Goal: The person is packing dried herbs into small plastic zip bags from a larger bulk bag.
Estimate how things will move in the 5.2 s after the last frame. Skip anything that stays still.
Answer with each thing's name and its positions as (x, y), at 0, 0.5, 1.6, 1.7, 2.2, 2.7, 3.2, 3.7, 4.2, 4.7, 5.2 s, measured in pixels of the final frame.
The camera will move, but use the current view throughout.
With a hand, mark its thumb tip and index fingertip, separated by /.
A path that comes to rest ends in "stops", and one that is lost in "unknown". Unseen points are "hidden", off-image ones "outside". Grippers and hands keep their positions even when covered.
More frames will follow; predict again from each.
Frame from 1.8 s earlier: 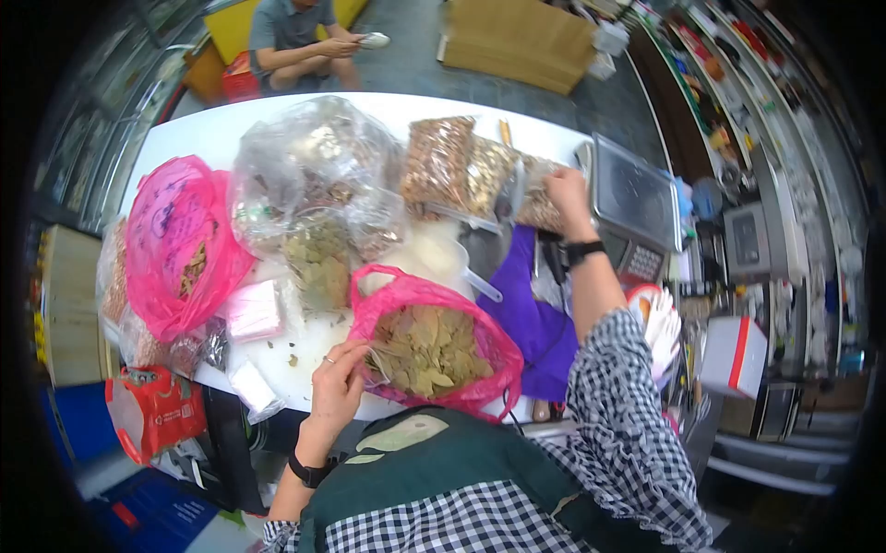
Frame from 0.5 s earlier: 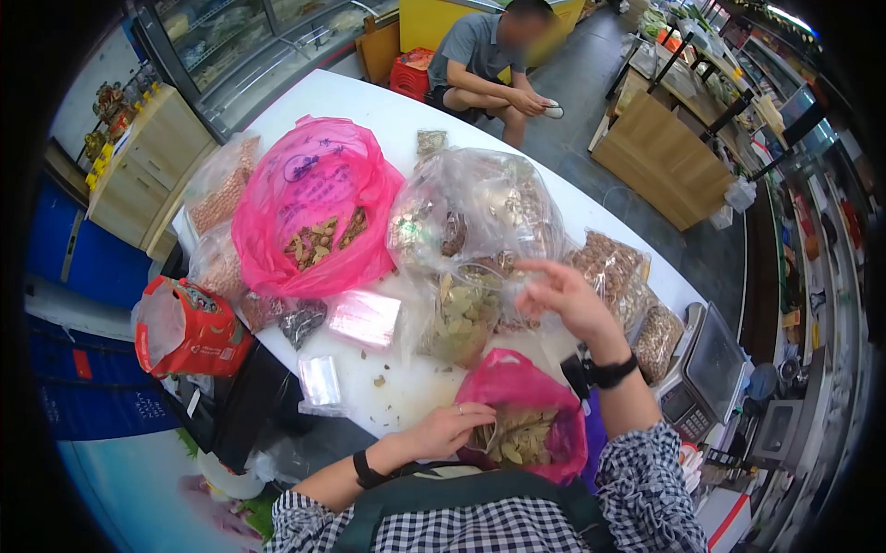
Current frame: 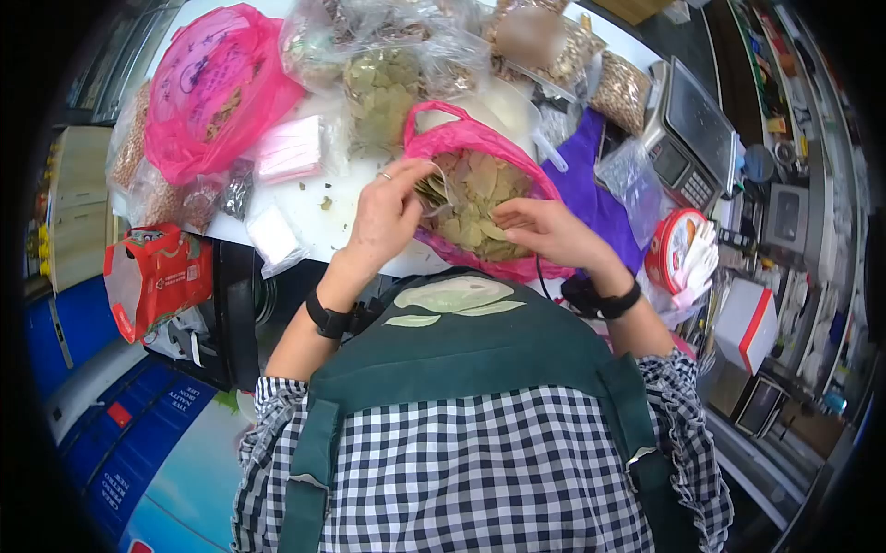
small clear zip bag of bay leaves: (432, 192) (469, 215) (447, 199) (447, 199) (446, 207) (457, 201) (462, 201) (495, 209) (489, 220) stops
handful of dried bay leaves: hidden hidden hidden hidden hidden hidden (472, 241) (538, 231) (506, 215) (488, 210) (490, 208)
left hand: (415, 201)/(437, 175) (439, 210)/(465, 183) (416, 208)/(440, 175) (416, 207)/(441, 173) (417, 211)/(442, 181) (433, 201)/(454, 174) (441, 197)/(465, 176) (479, 214)/(503, 192) (485, 223)/(502, 192) (477, 222)/(495, 195) (473, 219)/(495, 196)
right hand: (513, 234)/(504, 214) (482, 210)/(506, 160) (519, 214)/(516, 189) (506, 232)/(502, 203) (468, 262)/(465, 211) (459, 264)/(452, 224) (483, 252)/(476, 226) (528, 245)/(533, 216) (513, 228)/(518, 206) (498, 224)/(498, 214) (490, 222)/(485, 209)

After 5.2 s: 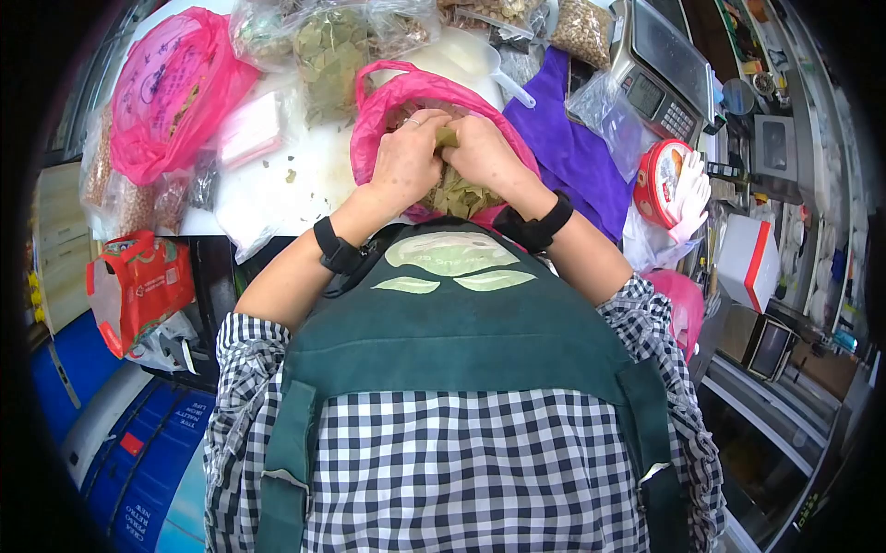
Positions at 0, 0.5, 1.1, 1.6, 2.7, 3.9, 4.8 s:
small clear zip bag of bay leaves: (437, 142) (434, 141) hidden hidden hidden (415, 131) (417, 144)
handful of dried bay leaves: (446, 137) (459, 127) (448, 128) (447, 126) (437, 131) (424, 126) (420, 141)
right hand: (448, 151)/(441, 139) (441, 143)/(438, 131) (442, 140)/(444, 130) (445, 141)/(443, 131) (441, 135)/(432, 124) (446, 153)/(441, 124) (435, 140)/(426, 129)

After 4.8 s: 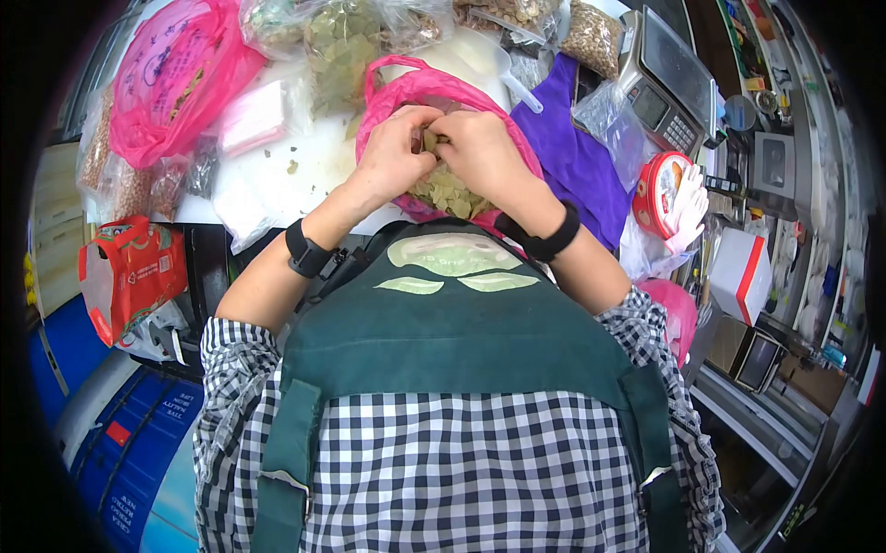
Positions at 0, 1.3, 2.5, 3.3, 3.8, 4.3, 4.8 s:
small clear zip bag of bay leaves: (426, 142) (429, 142) (440, 122) (433, 135) (438, 141) (420, 119) (496, 108)
left hand: (428, 161)/(442, 123) (419, 148)/(438, 117) (426, 154)/(436, 109) (438, 156)/(445, 107) (448, 114)/(463, 96) (410, 62)/(433, 66) (420, 180)/(430, 160)
right hand: (445, 139)/(437, 128) (447, 145)/(447, 139) (493, 120)/(498, 88) (457, 115)/(458, 96) (458, 96)/(471, 85) (458, 79)/(465, 91) (532, 97)/(531, 107)

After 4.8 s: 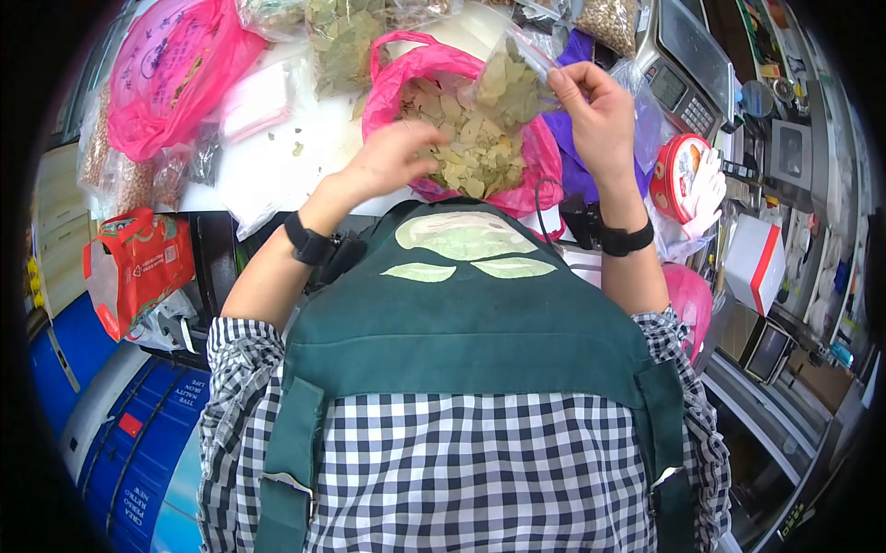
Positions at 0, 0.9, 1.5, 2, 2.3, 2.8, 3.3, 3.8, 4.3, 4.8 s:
small clear zip bag of bay leaves: (512, 83) (479, 96) (452, 109) (423, 132) (427, 138) (439, 125) (432, 131) (436, 125) (434, 125) (440, 117)
small bunch of dried bay leaves: hidden hidden hidden hidden hidden hidden hidden hidden (487, 160) (501, 110)
left hand: (432, 159)/(442, 138) (478, 124)/(483, 85) (449, 147)/(457, 108) (422, 95)/(420, 87) (426, 115)/(423, 96) (414, 129)/(429, 112) (409, 127)/(429, 110) (414, 125)/(430, 105) (411, 125)/(429, 102) (419, 125)/(432, 97)
right hand: (550, 72)/(549, 82) (538, 69)/(527, 82) (496, 89)/(493, 101) (435, 128)/(452, 123) (437, 127)/(447, 125) (457, 107)/(462, 114) (510, 174)/(497, 154) (509, 181)/(502, 175) (500, 179)/(497, 170) (500, 132)/(505, 121)

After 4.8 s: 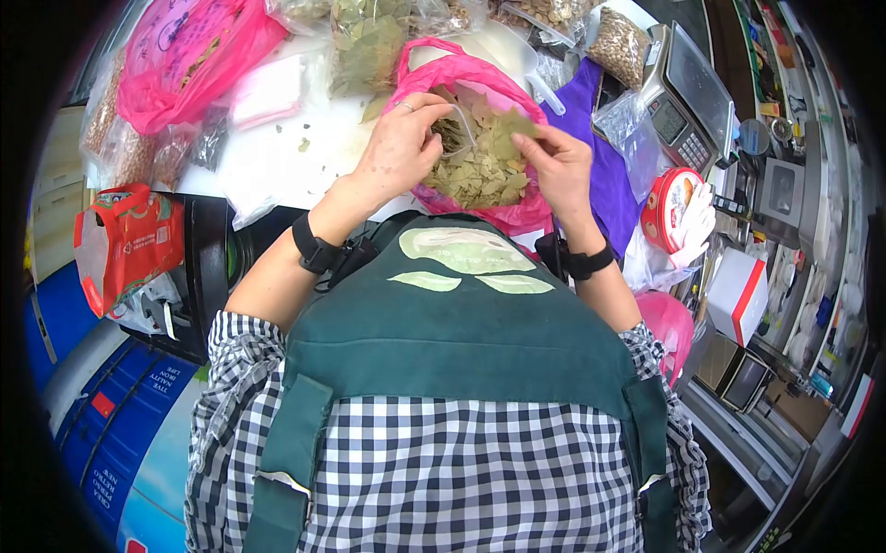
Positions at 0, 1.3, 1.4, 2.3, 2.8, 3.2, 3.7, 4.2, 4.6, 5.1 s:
small clear zip bag of bay leaves: (453, 131) (442, 135) (432, 142) (436, 143) (431, 141) (432, 143) (435, 139) (441, 142) (439, 150) (437, 143)
small bunch of dried bay leaves: (509, 131) (445, 131) hidden hidden hidden hidden hidden hidden hidden hidden
left hand: (432, 137)/(448, 112) (429, 142)/(450, 113) (429, 141)/(451, 112) (418, 140)/(441, 119) (412, 142)/(429, 118) (413, 140)/(430, 119) (438, 127)/(445, 111) (440, 101)/(453, 104) (450, 96)/(451, 93) (434, 82)/(434, 84)
right hand: (507, 152)/(512, 142) (450, 138)/(452, 136) (445, 136)/(444, 135) (449, 166)/(454, 146) (431, 162)/(429, 140) (437, 166)/(437, 130) (459, 133)/(461, 122) (471, 114)/(475, 110) (459, 109)/(465, 104) (462, 109)/(468, 104)

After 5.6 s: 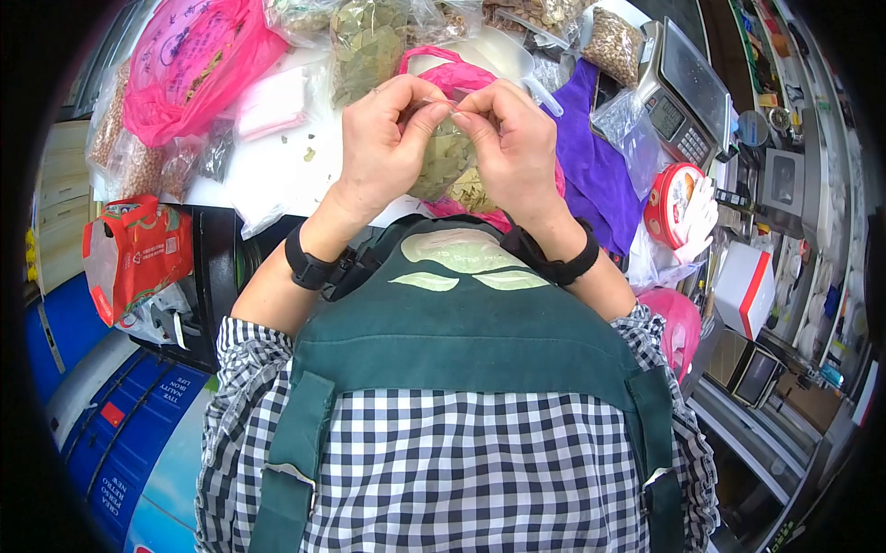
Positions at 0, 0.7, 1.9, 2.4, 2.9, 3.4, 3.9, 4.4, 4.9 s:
small clear zip bag of bay leaves: (442, 155) (435, 154) (443, 145) (393, 15) outside hidden hidden hidden hidden
empty clear zip bag: hidden hidden hidden hidden hidden hidden (260, 217) (267, 169) (274, 196)
left hand: (444, 105)/(440, 104) (441, 117)/(436, 116) (426, 83)/(429, 100) outside outside outside (257, 209)/(242, 200) (274, 176)/(273, 181) (278, 185)/(277, 191)
right hand: (458, 115)/(464, 111) (462, 127)/(474, 124) (500, 90)/(511, 117) (520, 84)/(516, 106) (552, 92)/(543, 111) (527, 87)/(522, 106) (484, 112)/(483, 133) (327, 179)/(317, 165) (287, 187)/(266, 178)

